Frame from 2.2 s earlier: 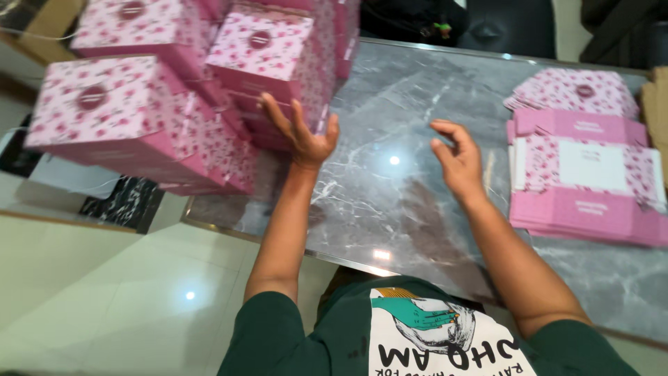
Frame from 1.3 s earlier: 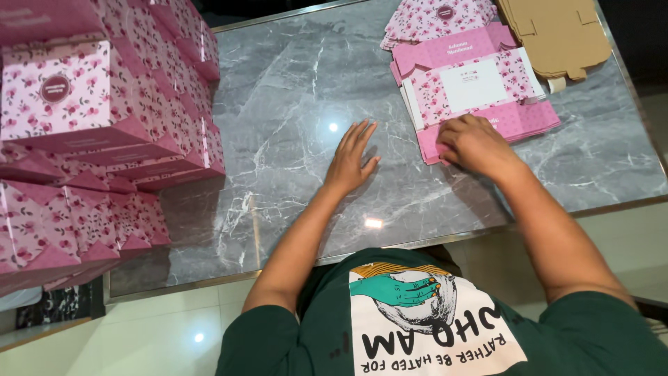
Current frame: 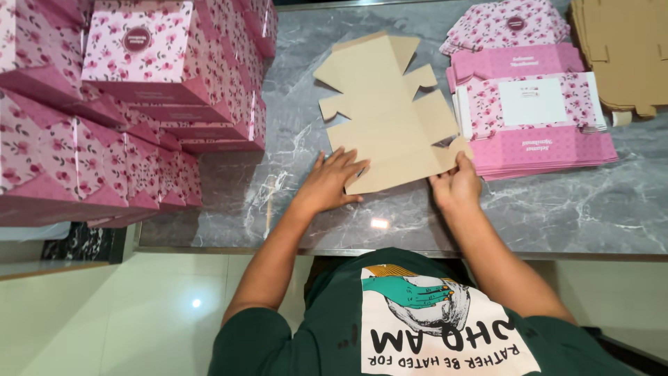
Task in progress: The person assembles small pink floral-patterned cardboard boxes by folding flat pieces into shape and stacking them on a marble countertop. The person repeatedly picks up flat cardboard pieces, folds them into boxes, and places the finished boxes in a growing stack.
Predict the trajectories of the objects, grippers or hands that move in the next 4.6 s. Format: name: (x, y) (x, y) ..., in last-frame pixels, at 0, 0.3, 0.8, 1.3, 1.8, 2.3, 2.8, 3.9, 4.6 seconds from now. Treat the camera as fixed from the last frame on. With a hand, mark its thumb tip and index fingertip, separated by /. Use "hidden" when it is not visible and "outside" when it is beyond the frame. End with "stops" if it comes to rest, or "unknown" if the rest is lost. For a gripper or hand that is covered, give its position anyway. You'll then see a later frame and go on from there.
pink floral cardboard box blank: (386, 113) (387, 117) (362, 110) (360, 109) (382, 118) (386, 147) (387, 129) (382, 131) (365, 143)
left hand: (360, 203)/(367, 160) (359, 191)/(361, 183) (354, 164)/(346, 156) (362, 164)/(356, 140) (359, 190)/(370, 185) (348, 179)/(354, 172) (354, 74)/(351, 68) (289, 115)/(302, 99) (314, 167)/(314, 150)
right hand: (462, 153)/(454, 144) (465, 167)/(469, 157) (375, 193)/(377, 156) (389, 172)/(392, 137) (464, 110)/(466, 96) (426, 160)/(413, 149) (399, 204)/(395, 178) (393, 199)/(369, 176) (445, 109)/(448, 79)

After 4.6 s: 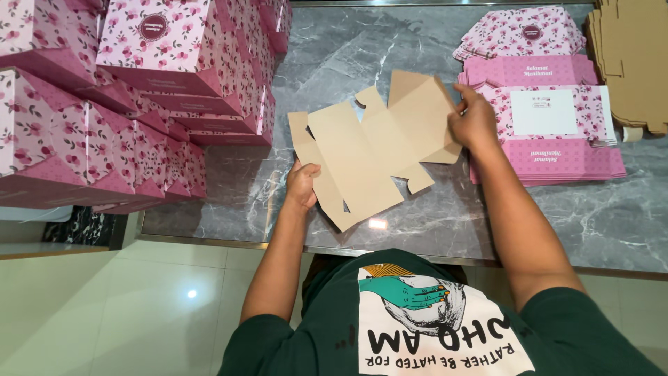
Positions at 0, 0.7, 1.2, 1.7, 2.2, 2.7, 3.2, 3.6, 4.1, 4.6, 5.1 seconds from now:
pink floral cardboard box blank: (371, 146) (374, 159) (362, 128) (400, 126) (389, 132) (386, 131) (385, 154) (384, 163) (395, 156) (401, 132) (395, 130)
left hand: (318, 167)/(318, 150) (337, 177)/(338, 162) (335, 182)/(321, 160) (383, 201)/(360, 162) (327, 168)/(308, 146) (400, 174)/(384, 140) (325, 146)/(311, 131) (294, 118)/(302, 103) (387, 123)/(381, 102) (370, 104)/(369, 85) (382, 166)/(379, 160)
right hand: (451, 116)/(455, 87) (394, 159)/(381, 139) (477, 107)/(494, 91) (406, 147)/(430, 117) (374, 168)/(381, 141) (456, 133)/(468, 123) (395, 107)/(410, 73) (356, 141)/(359, 108) (428, 107)/(432, 81) (413, 215)/(415, 201) (433, 181)/(435, 178)

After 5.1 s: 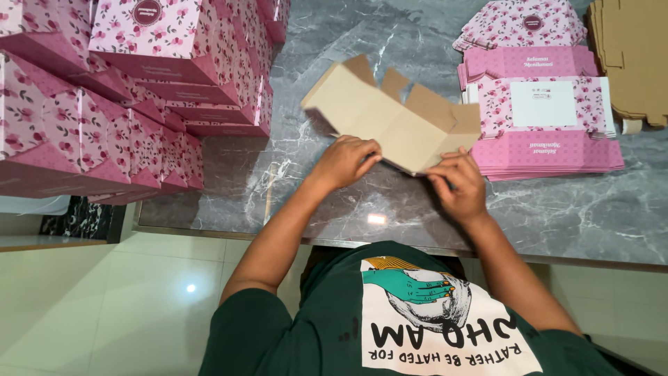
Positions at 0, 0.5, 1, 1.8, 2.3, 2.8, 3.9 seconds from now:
pink floral cardboard box blank: (391, 123) (371, 139) (370, 137) (359, 145) (348, 163) (357, 142) (429, 101)
left hand: (379, 159)/(376, 154) (392, 153)/(392, 148) (400, 160)/(400, 152) (389, 191)/(392, 182) (365, 126)/(389, 143) (384, 130)/(395, 130) (396, 146)/(398, 139)
right hand: (430, 174)/(432, 171) (431, 159)/(436, 153) (419, 160)/(420, 147) (433, 128)/(453, 91) (427, 140)/(417, 134) (436, 150)/(430, 144) (438, 132)/(453, 102)

